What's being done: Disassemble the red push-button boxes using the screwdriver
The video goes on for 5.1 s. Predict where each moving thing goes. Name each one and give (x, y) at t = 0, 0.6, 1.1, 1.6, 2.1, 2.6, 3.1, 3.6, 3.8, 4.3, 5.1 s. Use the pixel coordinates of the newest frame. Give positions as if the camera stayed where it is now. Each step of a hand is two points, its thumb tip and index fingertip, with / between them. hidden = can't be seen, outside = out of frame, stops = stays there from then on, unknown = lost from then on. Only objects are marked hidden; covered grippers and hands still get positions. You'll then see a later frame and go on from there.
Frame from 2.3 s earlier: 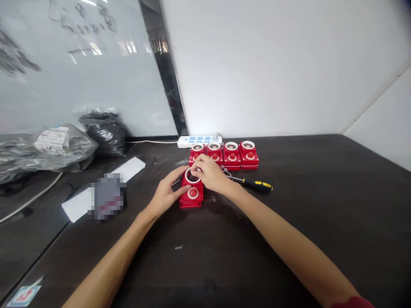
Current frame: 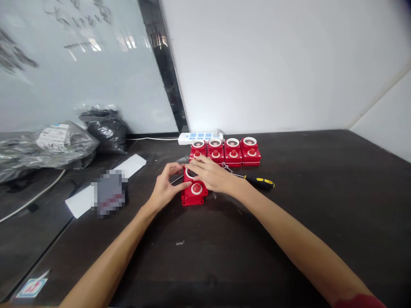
red box cover with push button: (195, 183) (196, 181) (208, 183) (208, 182) (207, 184) (209, 183) (207, 185) (210, 183) stops
red box base: (193, 199) (193, 198) (209, 200) (208, 198) (210, 202) (212, 205) stops
white threaded ring: (193, 173) (193, 170) (205, 171) (205, 170) (205, 172) (205, 170) (204, 172) (206, 171) (206, 173) (207, 171) (207, 174)
left hand: (190, 184)/(180, 169) (190, 182)/(179, 169) (202, 183)/(192, 171) (202, 182)/(192, 172) (202, 183)/(189, 175) stops
right hand: (193, 177)/(184, 168) (190, 176)/(190, 159) (201, 175)/(199, 162) (199, 175)/(199, 164) (203, 178)/(196, 168) (203, 176)/(197, 162) (206, 177)/(194, 172) (204, 178)/(198, 166) (208, 178)/(195, 171) (204, 178)/(202, 165) (210, 179)/(195, 172)

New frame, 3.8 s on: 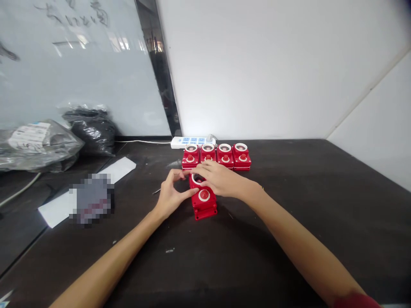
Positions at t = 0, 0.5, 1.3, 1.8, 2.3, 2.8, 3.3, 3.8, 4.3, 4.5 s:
red box base: (205, 211) (206, 211) (207, 212) (212, 212) (214, 213) (215, 212) (204, 210) (203, 209) (207, 210) (207, 209)
right hand: (201, 183)/(188, 175) (196, 183)/(195, 170) (202, 183)/(188, 176) (194, 184)/(201, 170) (211, 186)/(194, 181) (220, 191)/(213, 188) (210, 187)/(210, 189) (191, 182)/(194, 171) (196, 187)/(188, 169) (198, 186)/(185, 173)

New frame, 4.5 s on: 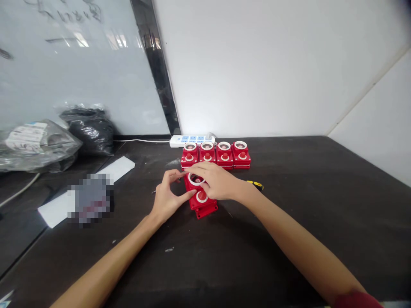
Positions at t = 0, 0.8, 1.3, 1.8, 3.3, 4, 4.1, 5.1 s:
red box cover with push button: (200, 191) (192, 189) (190, 188) (195, 188) (200, 190) (202, 186) (203, 185) (211, 177)
red box base: (206, 209) (206, 208) (206, 208) (206, 208) (206, 208) (206, 208) (206, 208) (206, 198)
white threaded ring: (196, 178) (219, 178) (219, 189) hidden hidden hidden hidden hidden
left hand: (193, 191)/(180, 175) (188, 189)/(177, 172) (185, 189)/(175, 170) (191, 188)/(181, 169) (199, 186)/(188, 171) (185, 175)/(183, 166) (183, 175)/(182, 168) (188, 191)/(191, 189)
right hand: (197, 186)/(184, 172) (217, 185)/(209, 169) (217, 188)/(210, 176) (203, 188)/(204, 183) (205, 194)/(209, 196) (209, 189)/(208, 189) (210, 187)/(210, 188) (220, 185)/(219, 182)

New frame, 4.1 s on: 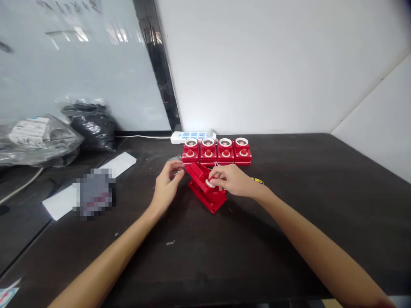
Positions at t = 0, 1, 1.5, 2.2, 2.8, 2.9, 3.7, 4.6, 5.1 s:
red box cover with push button: (203, 180) (212, 172) (212, 172) (210, 172) (206, 179) (208, 179) (221, 186) (220, 177) (221, 177)
red box base: (210, 198) (207, 192) (207, 193) (208, 193) (209, 194) (207, 195) (202, 190) stops
left hand: (184, 170)/(183, 164) (188, 185)/(192, 184) (188, 185)/(191, 184) (194, 184)/(194, 177) (197, 185)/(198, 181) (193, 183)/(196, 177) (186, 179)/(190, 176) stops
right hand: (211, 183)/(210, 183) (221, 181)/(219, 178) (221, 180)/(220, 177) (219, 180)/(218, 178) (218, 181)/(214, 183) (217, 181)/(214, 183) (222, 187)/(224, 195) (224, 179)/(225, 185) (224, 178)/(226, 185)

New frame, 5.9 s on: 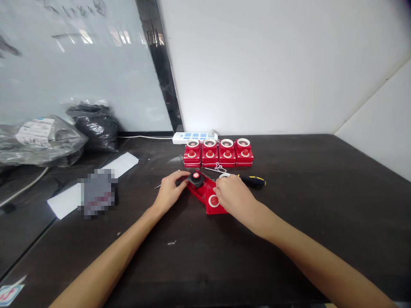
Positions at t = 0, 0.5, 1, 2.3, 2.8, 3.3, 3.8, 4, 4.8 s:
red box cover with push button: (219, 202) (221, 202) (221, 202) (221, 202) (221, 202) (221, 202) (211, 215) (217, 200) (224, 165)
red box base: (202, 190) (199, 191) (199, 188) (203, 187) (202, 187) (198, 189) (195, 189) (193, 189) (183, 181)
black buzzer module with pink center: (196, 179) (196, 179) (201, 175) (218, 168) (219, 167) (221, 178) stops
left hand: (188, 179)/(191, 176) (186, 181)/(188, 175) (187, 178)/(189, 175) (194, 182)/(196, 178) (192, 180)/(194, 178) (185, 178)/(191, 176) (184, 176)/(189, 174) (191, 189)/(190, 165) (182, 197)/(184, 161)
right hand: (218, 189)/(219, 193) (201, 184)/(190, 172) (202, 177)/(193, 169) (221, 171)/(215, 172) (218, 170)/(214, 166) (221, 175)/(218, 170) (223, 221)/(213, 202) (225, 215)/(221, 193) (219, 166)/(225, 160)

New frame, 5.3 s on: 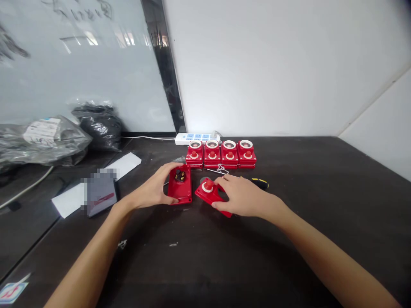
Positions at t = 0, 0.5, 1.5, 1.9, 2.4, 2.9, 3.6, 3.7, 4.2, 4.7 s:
red box cover with push button: (214, 196) (212, 185) (210, 178) (212, 177) (214, 175) (190, 178) (169, 174) (169, 172) (173, 176) (167, 175)
red box base: (180, 185) (164, 167) (174, 156) stops
thin metal T-handle wrench: (164, 185) (164, 185) (164, 185) (181, 180) (192, 189) (196, 187) stops
left hand: (178, 200)/(183, 165) (164, 178)/(164, 150) (166, 169)/(168, 165) (177, 182)/(177, 186) (192, 179)/(193, 168) (189, 189)/(185, 163) (175, 182)/(165, 167) (176, 178)/(165, 160) (181, 170)/(177, 158) (197, 175)/(197, 171)
right hand: (214, 204)/(215, 188) (214, 190)/(212, 175) (211, 182)/(212, 166) (212, 181)/(214, 165) (220, 183)/(212, 162) (214, 182)/(208, 160) (228, 167)/(227, 158) (232, 164)/(233, 154) (238, 165)/(237, 153) (226, 183)/(220, 175)

